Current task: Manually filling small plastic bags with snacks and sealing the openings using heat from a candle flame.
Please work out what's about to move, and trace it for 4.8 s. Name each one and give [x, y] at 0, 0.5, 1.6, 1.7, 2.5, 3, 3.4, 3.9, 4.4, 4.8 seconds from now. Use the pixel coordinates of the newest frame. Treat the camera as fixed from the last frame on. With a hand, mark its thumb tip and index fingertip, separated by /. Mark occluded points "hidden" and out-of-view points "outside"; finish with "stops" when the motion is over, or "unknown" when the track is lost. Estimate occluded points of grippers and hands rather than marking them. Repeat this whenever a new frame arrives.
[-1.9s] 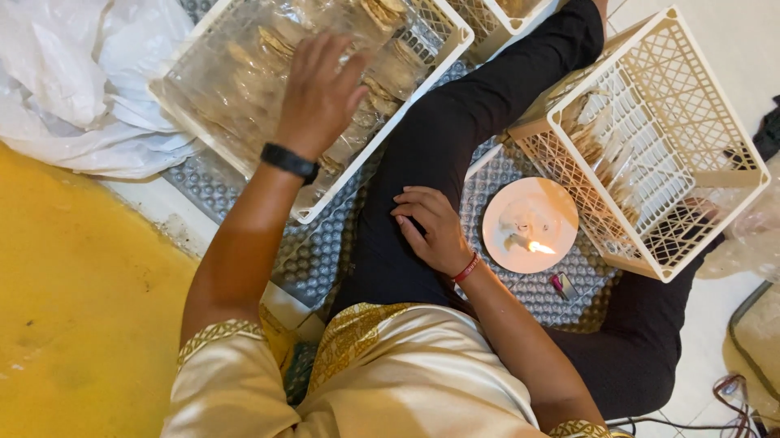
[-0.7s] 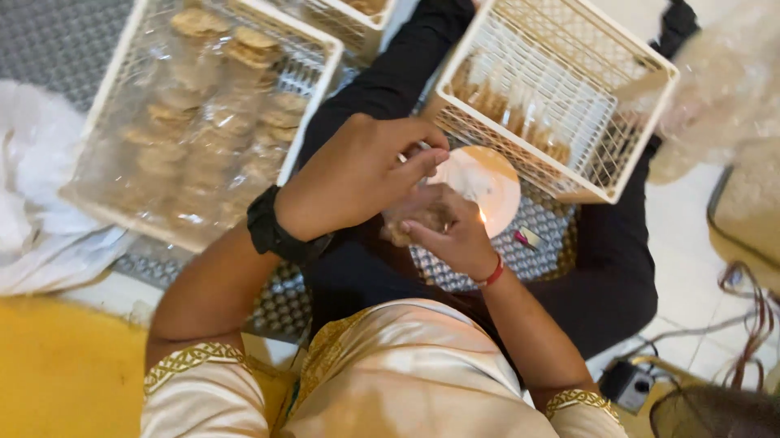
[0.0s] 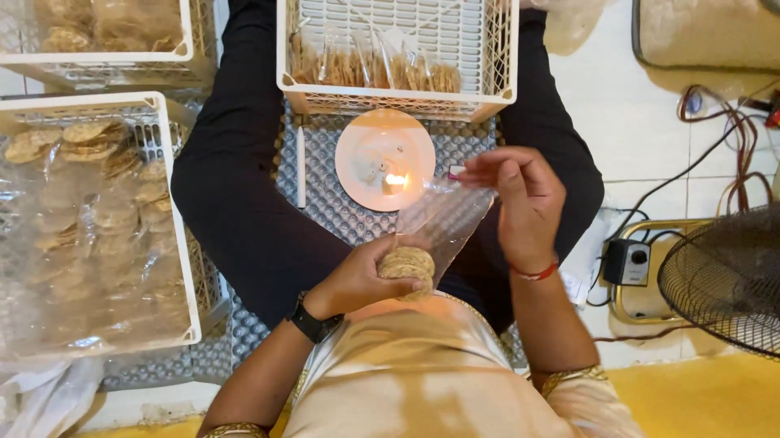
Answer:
small clear plastic bag of round crackers: [417, 249] [414, 252] [401, 247] [403, 252] [407, 255] [396, 247] [397, 249] [403, 239] stops
left hand: [422, 289]/[426, 248] [416, 289]/[419, 248] [407, 280]/[405, 240] [410, 290]/[409, 250] [410, 298]/[414, 259] [414, 288]/[407, 244] [411, 287]/[405, 245] [386, 229]/[391, 217] [373, 219]/[384, 216] [369, 211]/[376, 204]
right hand: [512, 160]/[487, 158] [427, 203]/[427, 202] [434, 207]/[405, 204] [489, 174]/[457, 169] [407, 118]/[432, 138] [436, 204]/[413, 206] [436, 200]/[416, 202] [435, 225]/[428, 219] [449, 215]/[442, 215] [444, 201]/[442, 198]

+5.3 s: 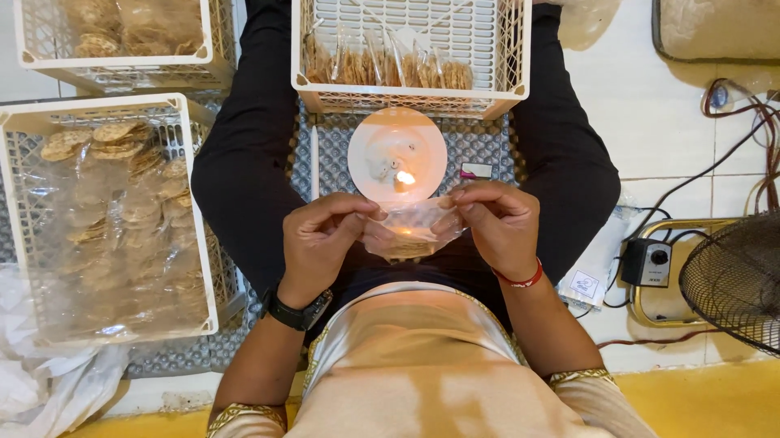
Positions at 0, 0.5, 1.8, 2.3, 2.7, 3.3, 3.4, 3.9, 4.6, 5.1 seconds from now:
left hand: [369, 212]/[375, 209] [378, 217]/[378, 207] [370, 220]/[379, 214] [375, 219]/[382, 209] [377, 214]/[388, 202] [371, 218]/[382, 212] [372, 218]/[385, 215] [381, 222]/[381, 207] [380, 217]/[387, 210] [376, 223]/[388, 221]
right hand: [451, 201]/[450, 200] [453, 218]/[454, 209] [453, 216]/[447, 210] [462, 213]/[452, 213] [452, 202]/[443, 192] [456, 209]/[454, 204] [458, 210]/[455, 207] [453, 220]/[451, 211] [458, 210]/[457, 203] [469, 220]/[469, 222]

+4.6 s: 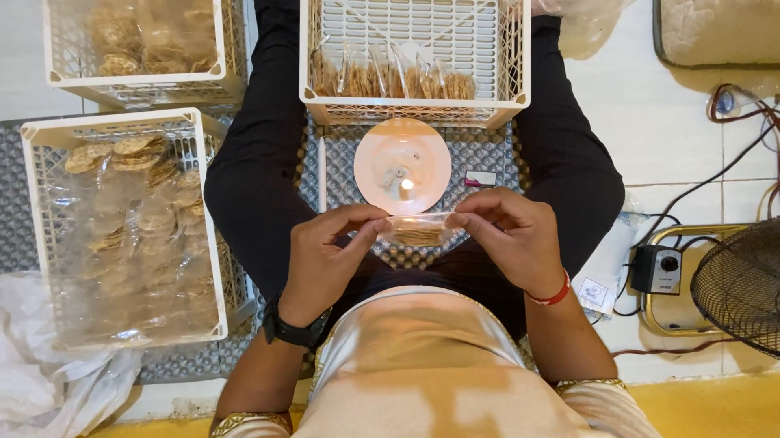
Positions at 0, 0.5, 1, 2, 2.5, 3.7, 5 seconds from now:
left hand: [380, 223]/[387, 217] [376, 229]/[387, 227] [381, 223]/[383, 192] [376, 230]/[387, 226] [380, 224]/[377, 193] [385, 231]/[400, 225] [386, 225]/[394, 221]
right hand: [458, 216]/[456, 209] [467, 226]/[467, 228] [456, 212]/[454, 187] [473, 226]/[473, 225] [464, 223]/[463, 215] [437, 215]/[436, 217] [428, 217]/[413, 215]

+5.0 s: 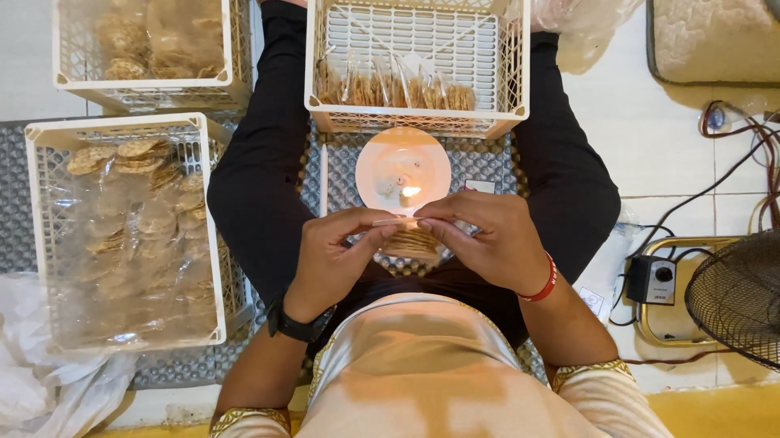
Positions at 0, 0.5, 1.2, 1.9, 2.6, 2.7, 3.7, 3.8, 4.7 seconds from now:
left hand: [390, 226]/[397, 222] [387, 220]/[397, 212] [391, 226]/[399, 217] [386, 226]/[396, 228] [390, 212]/[396, 212] [387, 211]/[394, 210] [373, 211]/[373, 214] [376, 213]/[376, 217] [380, 218]/[380, 222]
right hand: [431, 218]/[417, 215] [436, 212]/[417, 222] [426, 230]/[420, 207] [444, 228]/[442, 223] [445, 215]/[445, 213] [445, 210]/[443, 210] [424, 202]/[421, 202] stops

